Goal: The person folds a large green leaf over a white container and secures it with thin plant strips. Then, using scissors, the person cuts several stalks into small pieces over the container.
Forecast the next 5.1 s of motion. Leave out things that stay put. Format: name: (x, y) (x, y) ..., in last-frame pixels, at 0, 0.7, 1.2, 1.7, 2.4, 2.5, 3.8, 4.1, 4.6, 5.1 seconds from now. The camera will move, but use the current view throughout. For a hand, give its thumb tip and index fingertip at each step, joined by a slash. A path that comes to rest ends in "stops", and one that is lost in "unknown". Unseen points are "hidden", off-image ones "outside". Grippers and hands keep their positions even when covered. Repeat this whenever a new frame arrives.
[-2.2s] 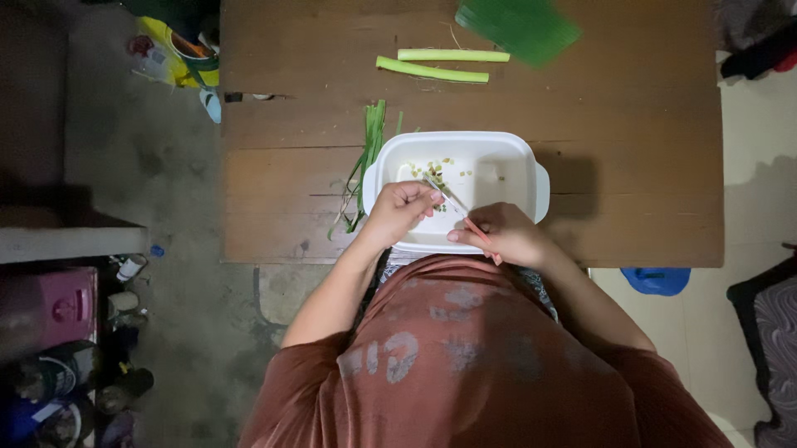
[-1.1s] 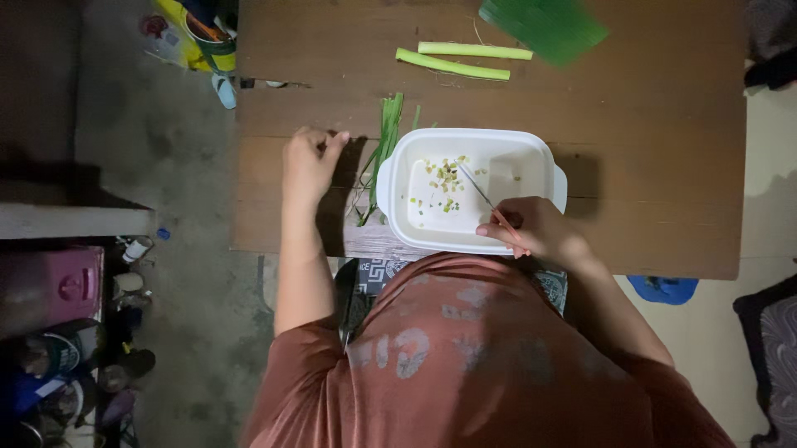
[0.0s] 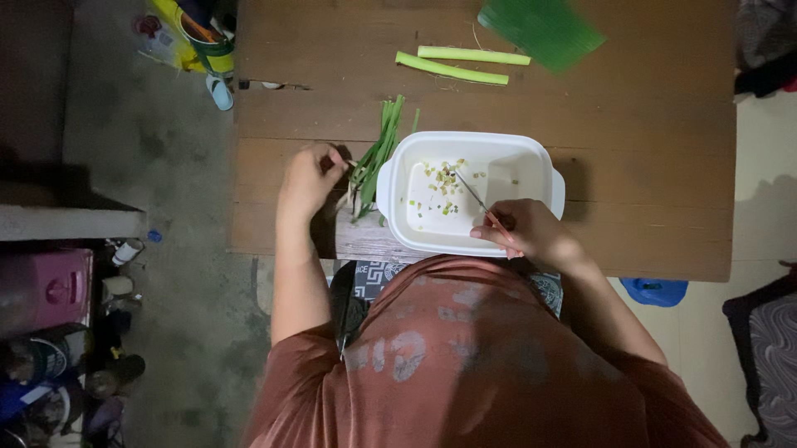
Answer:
orange-handled scissors: (488, 214) (491, 211) (490, 218) (494, 218) (497, 220) (498, 220) (500, 224) stops
green onion stalk: (370, 165) (423, 157) (453, 180) (455, 183) (460, 183) (456, 182) (460, 183) stops
left hand: (341, 168)/(336, 164) (417, 158)/(421, 146) (454, 185)/(444, 171) (450, 186)/(453, 186) (455, 188)/(455, 189) (451, 186)/(451, 189) (448, 189)/(451, 192) (454, 191)/(458, 193) stops
right hand: (474, 234)/(496, 239) (476, 231)/(486, 235) (474, 237)/(488, 240) (478, 236)/(492, 242) (479, 238)/(495, 244) (480, 237)/(498, 245) (483, 241)/(500, 247) (487, 244)/(508, 253) stops

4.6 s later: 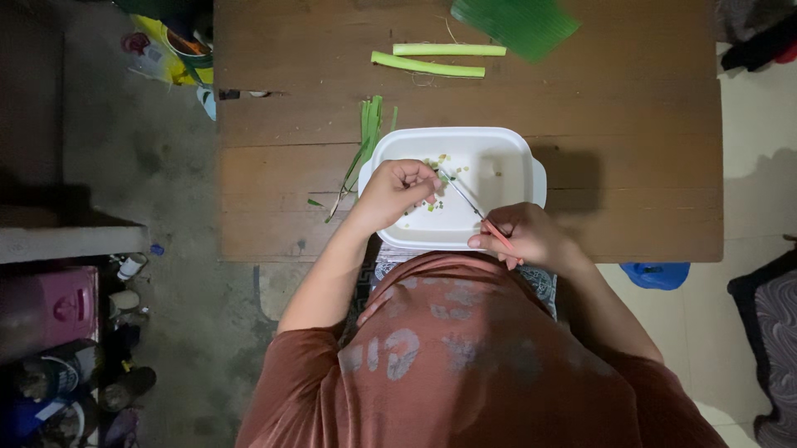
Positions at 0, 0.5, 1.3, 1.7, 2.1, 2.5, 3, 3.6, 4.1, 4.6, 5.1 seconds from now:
left hand: (435, 186)/(438, 189) (436, 183)/(441, 185) (422, 191)/(426, 192) (421, 190)/(426, 194) (424, 194)/(428, 198) (425, 193)/(428, 196) (428, 193)/(431, 197) (430, 191)/(435, 193) (431, 191)/(435, 194) (425, 194)/(428, 194) (415, 191)/(419, 192)

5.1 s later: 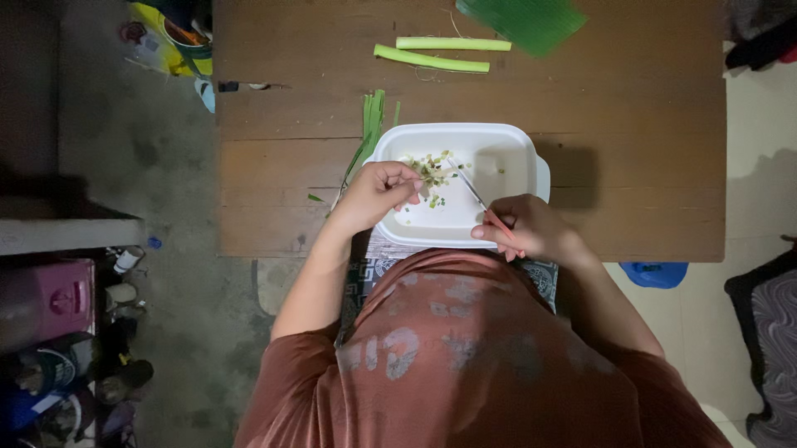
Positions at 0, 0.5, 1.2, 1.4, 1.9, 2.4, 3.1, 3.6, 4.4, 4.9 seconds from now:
right hand: (473, 230)/(495, 238) (471, 229)/(484, 233) (468, 232)/(479, 233) (461, 228)/(492, 235) (464, 233)/(476, 237) (463, 235)/(477, 238) stops

